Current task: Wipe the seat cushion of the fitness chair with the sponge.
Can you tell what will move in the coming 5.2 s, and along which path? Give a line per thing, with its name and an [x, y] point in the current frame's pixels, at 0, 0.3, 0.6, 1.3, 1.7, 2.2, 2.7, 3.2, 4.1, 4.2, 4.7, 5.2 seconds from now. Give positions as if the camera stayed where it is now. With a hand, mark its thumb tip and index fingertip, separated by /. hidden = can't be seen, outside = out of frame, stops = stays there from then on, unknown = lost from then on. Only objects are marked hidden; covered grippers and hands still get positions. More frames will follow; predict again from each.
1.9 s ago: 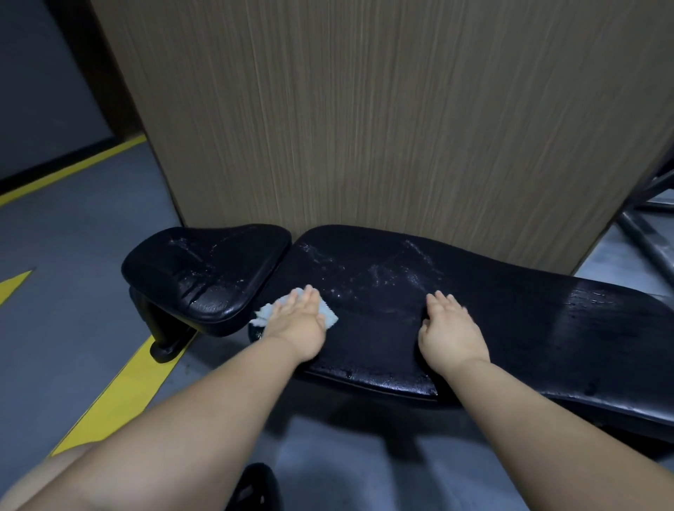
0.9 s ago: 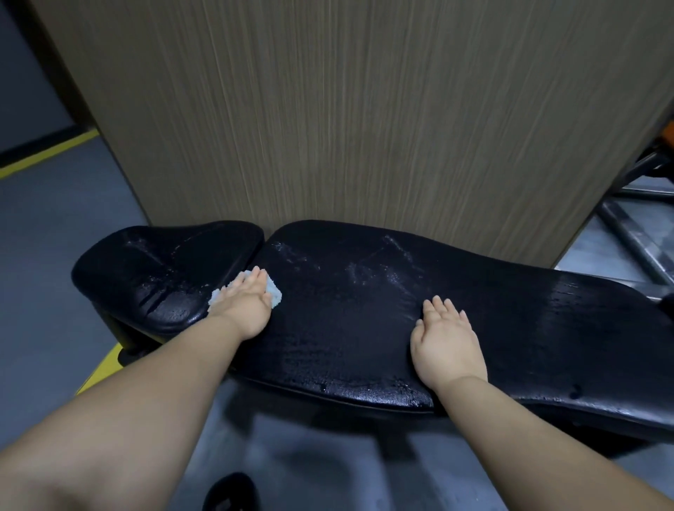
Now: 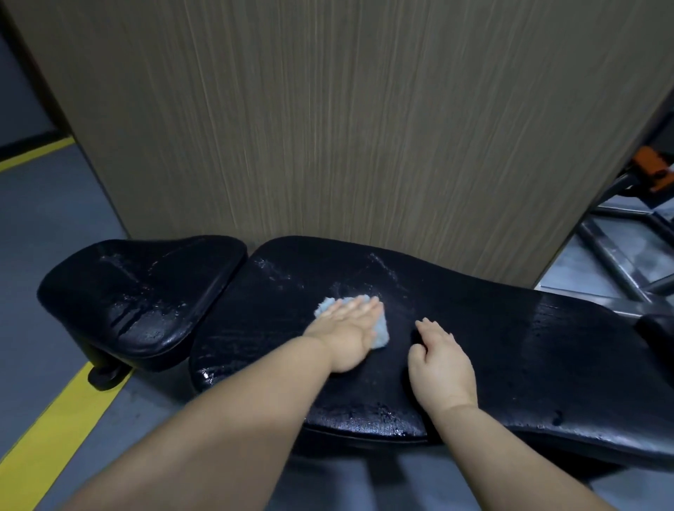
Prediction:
light blue sponge: [355, 319] [253, 300] [266, 304] [338, 303] [254, 287] [385, 304] [267, 270] [395, 304] [365, 280] [392, 286] [350, 257] [271, 261]
left hand: [368, 322]/[380, 296] [269, 301]/[273, 278] [282, 306]/[286, 279] [352, 307]/[362, 283] [272, 284]/[271, 265] [403, 308]/[409, 287] [282, 268]/[279, 252] [414, 310]/[420, 287] [382, 285]/[386, 264] [409, 292]/[417, 272] [365, 258]/[369, 244] [274, 258]/[270, 247]
right hand: [422, 343]/[417, 317] [415, 344]/[412, 320] [409, 342]/[411, 316] [426, 337]/[418, 310] [423, 334]/[417, 308] [423, 334]/[419, 307] [420, 332]/[416, 306] [422, 327]/[430, 301] [407, 321]/[426, 296] stops

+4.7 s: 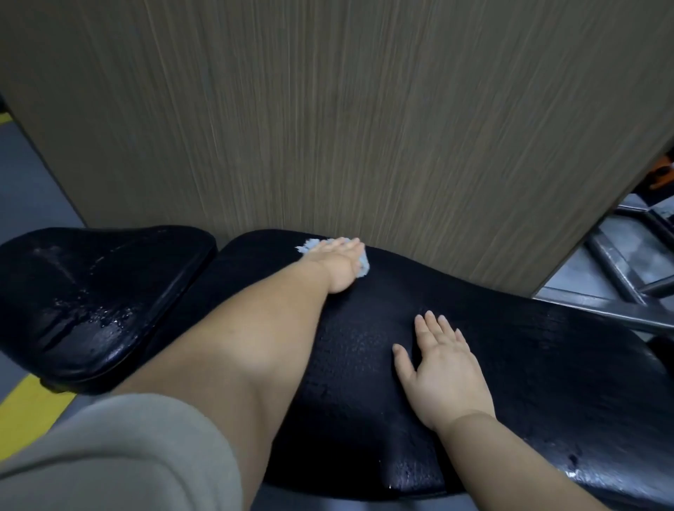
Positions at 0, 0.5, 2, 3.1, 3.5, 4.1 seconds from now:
light blue sponge: [336, 256] [243, 259] [332, 458] [370, 429] [432, 440] hidden
left hand: [353, 258]/[359, 241] [246, 256]/[243, 241] [307, 413]/[344, 386] [326, 400]/[334, 381] [376, 420]/[378, 379] [450, 406]/[442, 364]
right hand: [398, 338]/[422, 304] [401, 337]/[423, 306] [360, 391]/[343, 382] [348, 417]/[383, 414] [445, 407]/[461, 410] [469, 425]/[471, 370]

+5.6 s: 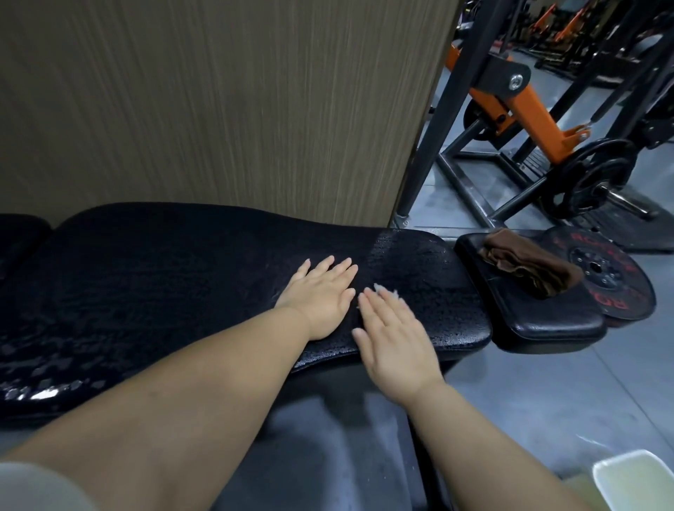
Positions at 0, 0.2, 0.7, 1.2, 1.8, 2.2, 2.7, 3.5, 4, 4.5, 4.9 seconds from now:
light blue sponge: [385, 303] [455, 299] [382, 292] [415, 280] [451, 268] hidden hidden hidden hidden hidden hidden
left hand: [350, 285]/[354, 261] [350, 286]/[355, 261] [350, 285]/[355, 261] [348, 285]/[354, 260] [342, 288]/[348, 262] [340, 285]/[336, 253] stops
right hand: [358, 327]/[367, 304] [429, 313]/[439, 296] [353, 320]/[368, 298] [436, 283]/[461, 270] [423, 280]/[438, 258] [347, 270]/[360, 242] [428, 264]/[448, 249] [416, 247]/[431, 237] [332, 235]/[338, 218] [390, 230]/[406, 226] [345, 227]/[351, 214]

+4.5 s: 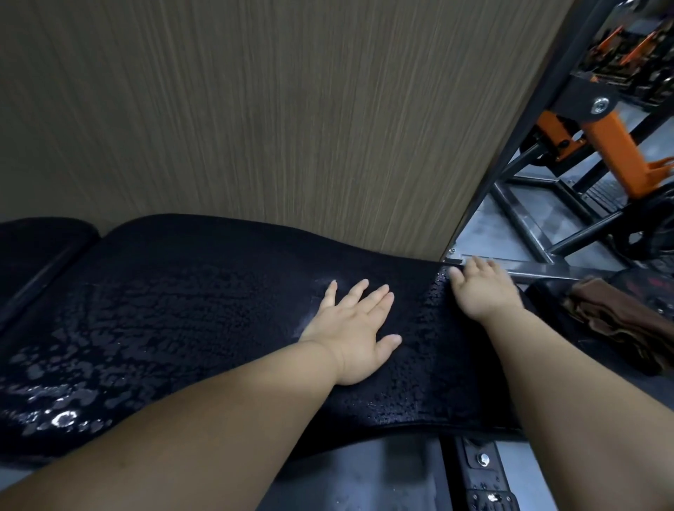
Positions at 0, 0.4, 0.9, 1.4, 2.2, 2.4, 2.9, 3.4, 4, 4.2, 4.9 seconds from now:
light blue sponge: hidden hidden hidden [399, 313] [294, 319] [380, 320] [299, 352] [456, 351] [265, 351] [405, 322] [328, 302]
left hand: [397, 331]/[390, 289] [397, 331]/[389, 289] [396, 329]/[388, 289] [339, 319]/[335, 282] [226, 331]/[229, 292] [224, 333]/[227, 293] [224, 331]/[228, 292] [221, 331]/[227, 294] stops
right hand: [453, 266]/[470, 261] [401, 258]/[407, 243] [483, 287]/[507, 278] [362, 338]/[375, 297] [245, 346]/[272, 301] [339, 340]/[362, 304] [231, 384]/[283, 327] [413, 361]/[442, 335] [213, 394]/[252, 331] [363, 331]/[388, 304] [340, 298]/[360, 272]

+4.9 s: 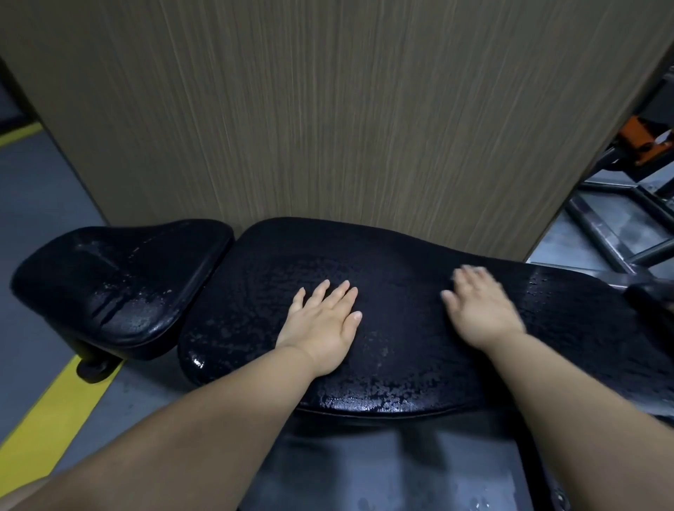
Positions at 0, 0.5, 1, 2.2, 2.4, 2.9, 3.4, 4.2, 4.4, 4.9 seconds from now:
light blue sponge: [438, 293] [391, 280] [518, 282] [360, 248] [359, 245] [354, 239] [346, 258] [328, 297] [320, 316] [193, 307]
left hand: [355, 308]/[353, 283] [356, 308]/[353, 283] [336, 299]/[334, 270] [339, 299]/[334, 266] [338, 299]/[335, 268] [338, 298]/[334, 267] [336, 298]/[332, 268] [357, 316]/[347, 282] [345, 342]/[340, 302] [219, 319]/[216, 285]
right hand: [445, 290]/[459, 269] [355, 290]/[364, 264] [468, 274]/[497, 265] [330, 259]/[339, 238] [392, 244]/[405, 230] [323, 249]/[334, 229] [396, 241]/[419, 230] [371, 308]/[361, 285] [368, 306]/[362, 286] [355, 309]/[355, 289]

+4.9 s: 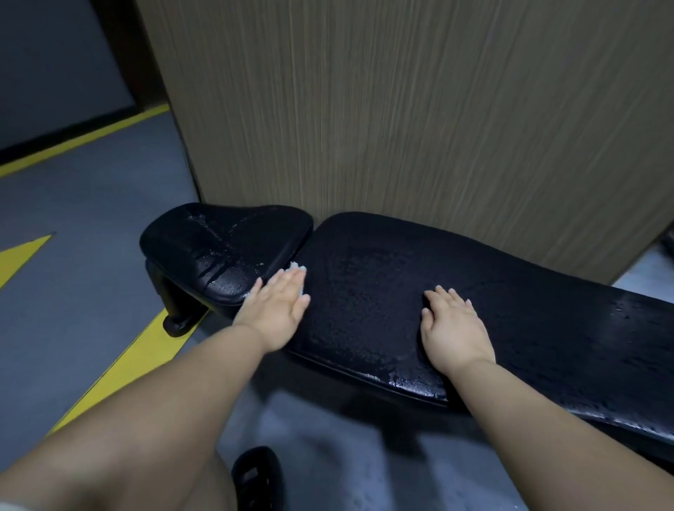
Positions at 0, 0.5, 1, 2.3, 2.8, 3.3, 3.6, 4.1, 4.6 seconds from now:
light blue sponge: [283, 280] [379, 316] [330, 283] hidden [366, 240] [404, 232] [401, 236] [395, 244] [401, 258]
left hand: [304, 294]/[303, 265] [395, 341]/[399, 302] [350, 303]/[349, 269] [321, 251]/[317, 232] [375, 254]/[380, 234] [413, 245]/[418, 228] [376, 220]/[376, 207] [408, 258]/[411, 240] [367, 238]/[363, 225]
right hand: [428, 305]/[428, 287] [428, 305]/[426, 286] [430, 306]/[427, 287] [426, 307]/[427, 284] [405, 284]/[406, 264] [403, 282]/[404, 261] [405, 280]/[405, 260] [412, 281]/[414, 257] [377, 269]/[386, 246]

